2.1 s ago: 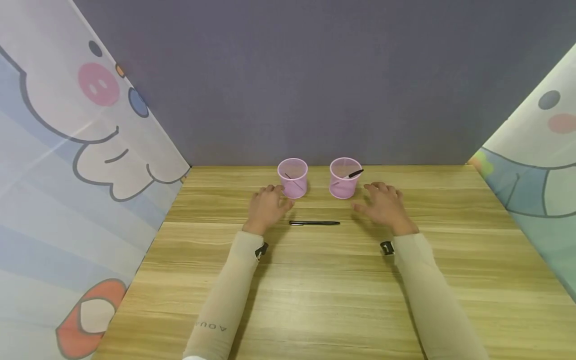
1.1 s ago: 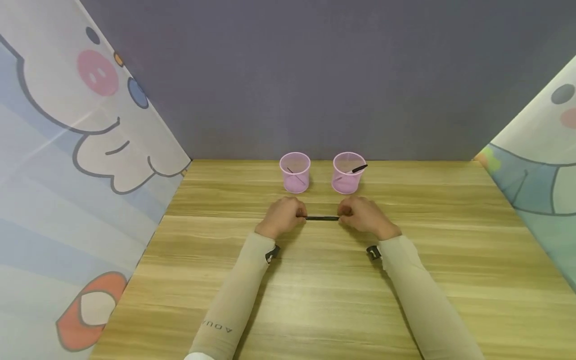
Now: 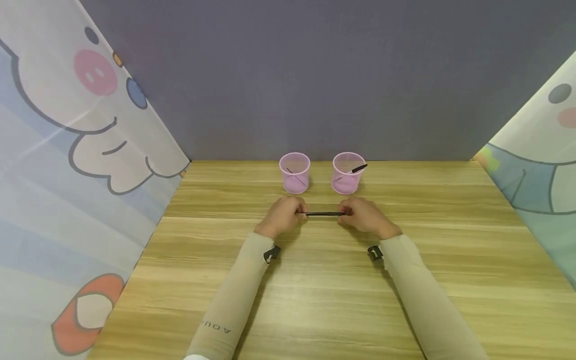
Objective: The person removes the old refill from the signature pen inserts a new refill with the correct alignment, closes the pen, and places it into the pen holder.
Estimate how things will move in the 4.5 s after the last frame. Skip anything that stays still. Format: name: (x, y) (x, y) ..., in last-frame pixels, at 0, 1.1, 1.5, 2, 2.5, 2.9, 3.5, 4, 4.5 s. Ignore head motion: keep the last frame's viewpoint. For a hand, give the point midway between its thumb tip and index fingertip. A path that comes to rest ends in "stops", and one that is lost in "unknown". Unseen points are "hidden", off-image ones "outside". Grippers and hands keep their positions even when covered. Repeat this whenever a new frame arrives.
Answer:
right hand: (341, 221) (346, 210) stops

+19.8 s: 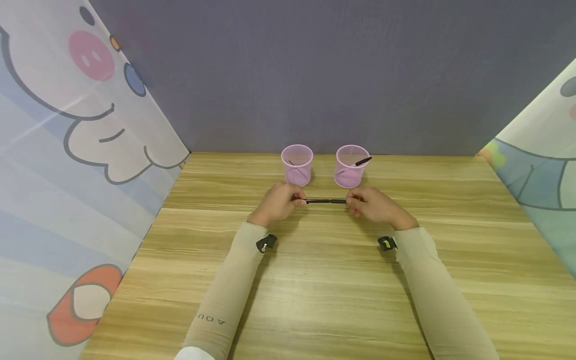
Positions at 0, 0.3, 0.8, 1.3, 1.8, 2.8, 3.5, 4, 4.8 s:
right hand: (350, 205) (350, 205) (352, 203) (353, 203) (354, 203) (355, 202) (358, 201) stops

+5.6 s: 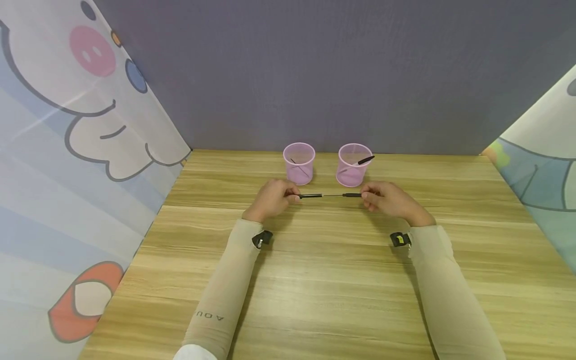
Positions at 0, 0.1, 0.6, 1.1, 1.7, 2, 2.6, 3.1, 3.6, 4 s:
black pen barrel: (304, 196) (304, 195) (303, 195) (302, 195) (301, 195) (303, 199) (305, 206) (306, 209) stops
left hand: (298, 199) (298, 199) (296, 198) (295, 198) (294, 198) (296, 202) (299, 209) (300, 213) stops

